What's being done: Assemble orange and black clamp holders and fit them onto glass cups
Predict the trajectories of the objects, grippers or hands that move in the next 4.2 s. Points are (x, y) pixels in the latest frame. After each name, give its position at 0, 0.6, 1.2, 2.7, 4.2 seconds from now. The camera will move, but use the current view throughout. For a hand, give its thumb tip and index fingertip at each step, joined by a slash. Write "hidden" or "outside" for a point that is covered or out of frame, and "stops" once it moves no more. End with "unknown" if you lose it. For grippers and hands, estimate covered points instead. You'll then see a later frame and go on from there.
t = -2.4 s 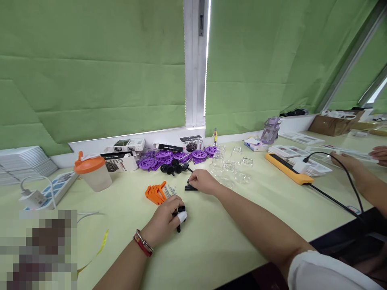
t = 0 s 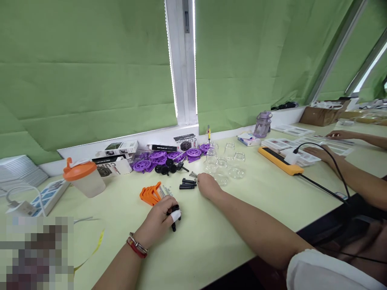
left hand: (179, 211)/(179, 213) (179, 211)/(180, 212) (179, 211)/(182, 211) (177, 226)/(176, 215) (176, 208)/(180, 203)
right hand: (201, 184)/(198, 184) (181, 197)/(174, 190) (180, 208)/(175, 205) (172, 212)/(175, 208) (181, 212)/(180, 210)

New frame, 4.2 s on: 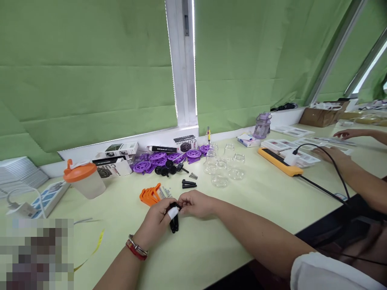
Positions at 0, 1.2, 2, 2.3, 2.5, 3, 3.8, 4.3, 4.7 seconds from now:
left hand: (176, 209)/(180, 204) (178, 214)/(181, 216) (178, 214)/(180, 218) (180, 215)/(181, 217) (180, 216)/(182, 217) (181, 216)/(179, 221) (182, 214)/(179, 220) (181, 215)/(181, 218) (180, 214)/(181, 217)
right hand: (180, 213)/(180, 211) (193, 180)/(190, 181) (192, 181)/(190, 179) (193, 181)/(191, 180) (193, 180)/(191, 180) (182, 206)/(180, 208) (181, 211)/(178, 212) (193, 179)/(189, 178) (196, 175)/(192, 170)

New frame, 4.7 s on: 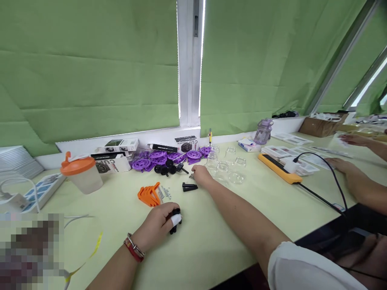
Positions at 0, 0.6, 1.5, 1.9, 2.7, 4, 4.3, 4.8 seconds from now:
left hand: (179, 215)/(179, 218) (180, 216)/(180, 220) (181, 216)/(180, 219) (182, 216)/(180, 219) (179, 213)/(178, 216) (174, 214)/(178, 210) (174, 208)/(176, 204) (172, 206)/(175, 201)
right hand: (195, 176)/(192, 171) (194, 172)/(188, 169) (182, 208)/(180, 206) (182, 210)/(180, 211) (183, 211)/(182, 210) (190, 194)/(187, 192) (191, 192)/(188, 189) (188, 194)/(187, 193)

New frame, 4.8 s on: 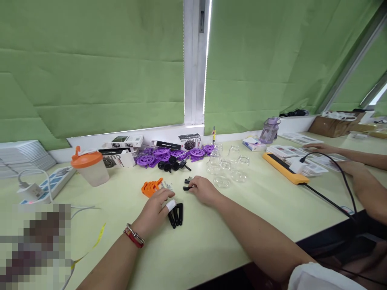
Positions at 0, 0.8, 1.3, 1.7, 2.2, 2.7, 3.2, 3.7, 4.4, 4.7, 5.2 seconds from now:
bunch of black plastic tubes: (176, 215) (184, 214) (183, 217) (183, 219) (183, 219) (184, 219) (183, 214) (183, 212) stops
left hand: (174, 201)/(177, 197) (187, 216)/(188, 214) (188, 220)/(189, 221) (188, 224)/(190, 223) (188, 224)/(190, 224) (188, 224)/(191, 223) (187, 219)/(186, 220) (187, 214)/(183, 219) (190, 212)/(185, 218) (190, 213)/(188, 219) (190, 214)/(189, 218)
right hand: (190, 191)/(189, 190) (194, 178)/(191, 178) (192, 181)/(189, 181) (193, 178)/(191, 180) (192, 181)/(188, 181) (191, 180)/(189, 181) (184, 200)/(183, 201) (188, 207)/(185, 209) (189, 208)/(186, 208) (196, 174)/(190, 172) (197, 179)/(193, 179)

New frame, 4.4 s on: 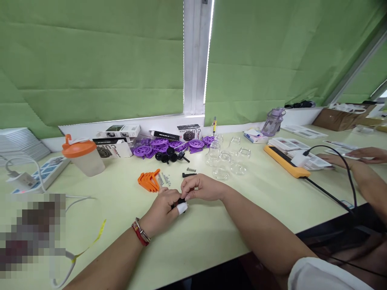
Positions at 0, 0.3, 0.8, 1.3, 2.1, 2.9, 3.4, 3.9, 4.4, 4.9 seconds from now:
left hand: (187, 204)/(181, 210) (187, 205)/(184, 211) (186, 206)/(186, 210) (187, 207)/(186, 210) (187, 207)/(186, 210) (186, 207)/(181, 212) (186, 207)/(181, 212) (188, 208)/(183, 213) (186, 206)/(180, 210) (174, 207)/(181, 195)
right hand: (185, 201)/(182, 200) (194, 166)/(188, 164) (195, 171)/(191, 171) (196, 170)/(191, 167) (194, 167)/(189, 164) (185, 200)/(180, 193) (187, 204)/(182, 201) (188, 214)/(181, 207) (184, 205)/(182, 204) (183, 197)/(184, 195)

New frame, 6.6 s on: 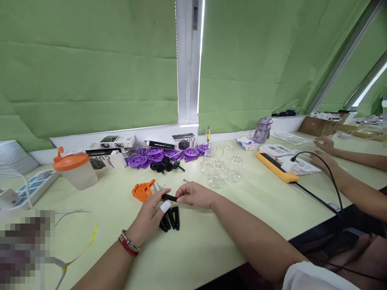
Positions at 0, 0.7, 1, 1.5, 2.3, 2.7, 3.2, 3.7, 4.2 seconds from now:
bunch of black plastic tubes: (170, 218) (177, 216) (180, 215) (179, 215) stops
small metal spring: hidden hidden hidden hidden (186, 181) (184, 185) (183, 189) (181, 194) (178, 206)
left hand: (169, 201)/(170, 189) (180, 213)/(182, 215) (182, 217)/(183, 216) (181, 217)/(181, 217) stops
right hand: (176, 202)/(177, 200) (186, 181)/(182, 180) (184, 183)/(182, 184) (183, 184)/(182, 186) (181, 209)/(177, 208) (183, 191)/(178, 190) (189, 184)/(181, 179) (182, 199)/(179, 189) (183, 216)/(179, 208)

